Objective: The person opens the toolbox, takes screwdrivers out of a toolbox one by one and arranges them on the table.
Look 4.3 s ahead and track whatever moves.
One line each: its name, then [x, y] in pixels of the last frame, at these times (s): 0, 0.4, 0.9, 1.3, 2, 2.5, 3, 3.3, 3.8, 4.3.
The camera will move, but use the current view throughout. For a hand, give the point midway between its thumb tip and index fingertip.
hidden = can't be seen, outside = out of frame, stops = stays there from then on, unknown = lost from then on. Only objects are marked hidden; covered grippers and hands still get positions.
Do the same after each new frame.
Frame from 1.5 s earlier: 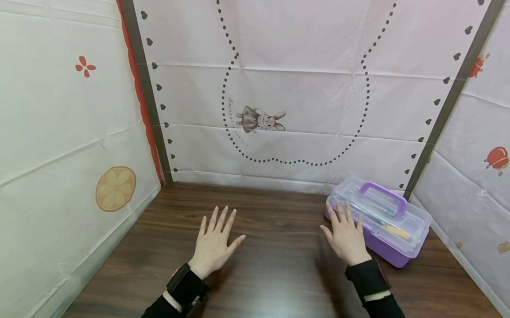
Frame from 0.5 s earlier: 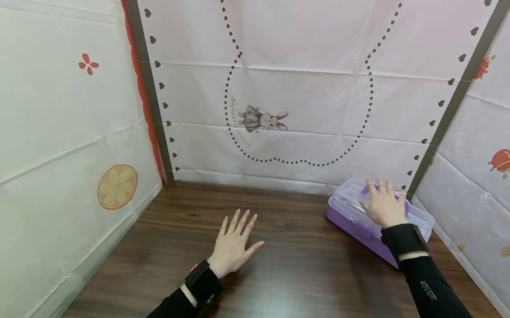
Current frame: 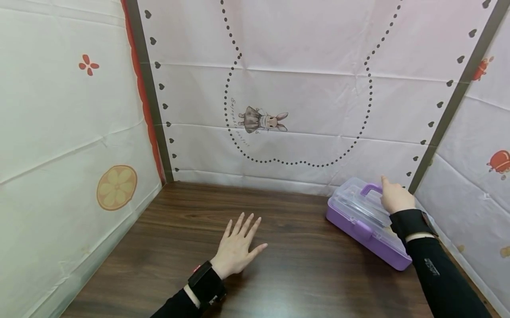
purple toolbox with clear lid: [378, 223] [378, 222] [370, 224] [355, 224] [328, 225] [307, 225] [299, 225] stops
right hand: [371, 186] [373, 190] [366, 192] [349, 192] [317, 194] [296, 195] [286, 196] [281, 202] [280, 243] [286, 241]

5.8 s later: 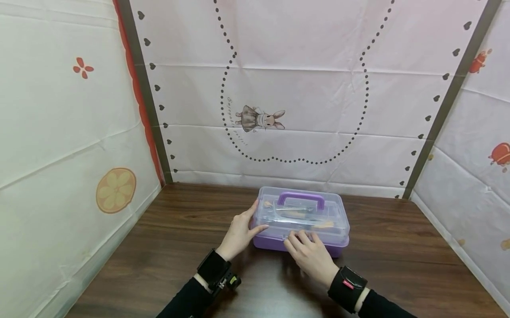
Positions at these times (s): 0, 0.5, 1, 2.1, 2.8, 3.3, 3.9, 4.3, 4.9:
right hand: [282, 241] [282, 240] [284, 238] [280, 264] [280, 267] [302, 234] [329, 223] [329, 224] [326, 218]

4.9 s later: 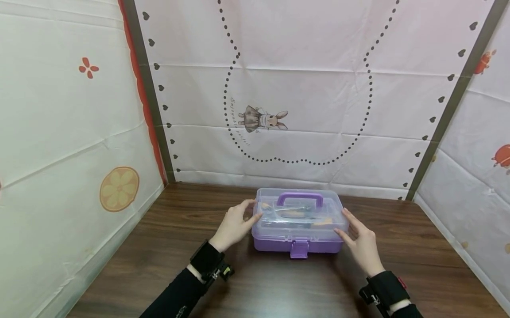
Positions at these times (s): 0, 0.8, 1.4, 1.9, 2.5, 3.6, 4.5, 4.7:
purple toolbox with clear lid: [298, 221] [295, 220] [286, 220] [277, 222] [267, 223] [265, 224] stops
left hand: [250, 206] [248, 194] [240, 204] [243, 210] [244, 227] [259, 192] [251, 190] [242, 185]
right hand: [328, 219] [324, 213] [318, 211] [294, 210] [282, 202] [284, 212] stops

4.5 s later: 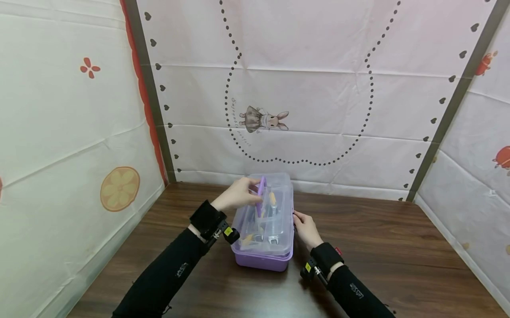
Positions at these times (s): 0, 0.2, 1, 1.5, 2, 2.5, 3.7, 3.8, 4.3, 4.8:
purple toolbox with clear lid: [265, 223] [263, 222] [260, 220] [257, 221] [249, 221] [243, 220] [242, 221] [242, 220] [239, 221] [237, 221]
left hand: [252, 190] [243, 185] [225, 184] [209, 184] [191, 189] [183, 197] [181, 197] [181, 197] [174, 205] [170, 215]

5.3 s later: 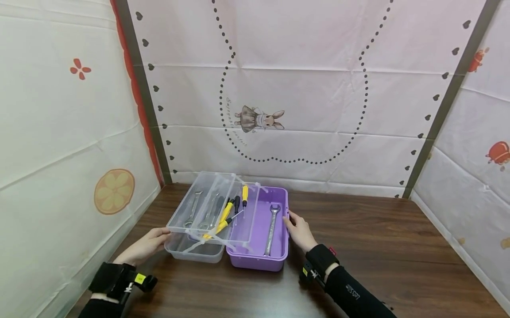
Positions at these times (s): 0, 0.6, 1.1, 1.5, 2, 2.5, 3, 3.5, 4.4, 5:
small yellow and black screwdriver: [245, 199] [245, 199] [245, 199] [245, 199] [245, 199] [245, 199] [245, 199] [245, 199] [245, 193] [250, 185]
left hand: [167, 232] [167, 233] [162, 208] [169, 211] stops
right hand: [275, 212] [275, 212] [274, 212] [274, 212] [274, 212] [276, 208] [248, 196] [237, 198] [235, 202] [238, 193]

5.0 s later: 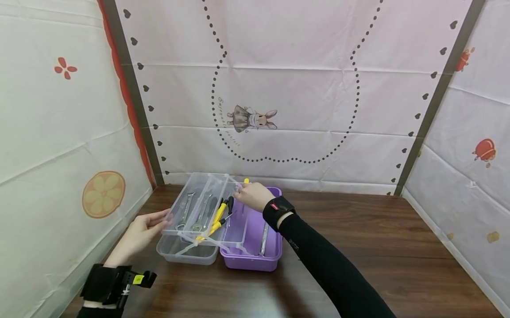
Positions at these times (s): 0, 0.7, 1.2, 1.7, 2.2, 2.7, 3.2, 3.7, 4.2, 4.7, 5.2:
small yellow and black screwdriver: [243, 185] [253, 189] [270, 191] [293, 209] [304, 225] [306, 233] stops
right hand: [231, 194] [248, 186] [262, 194] [282, 202] [294, 218] [295, 225] [293, 227] [292, 228] [295, 224] [298, 212] [288, 198]

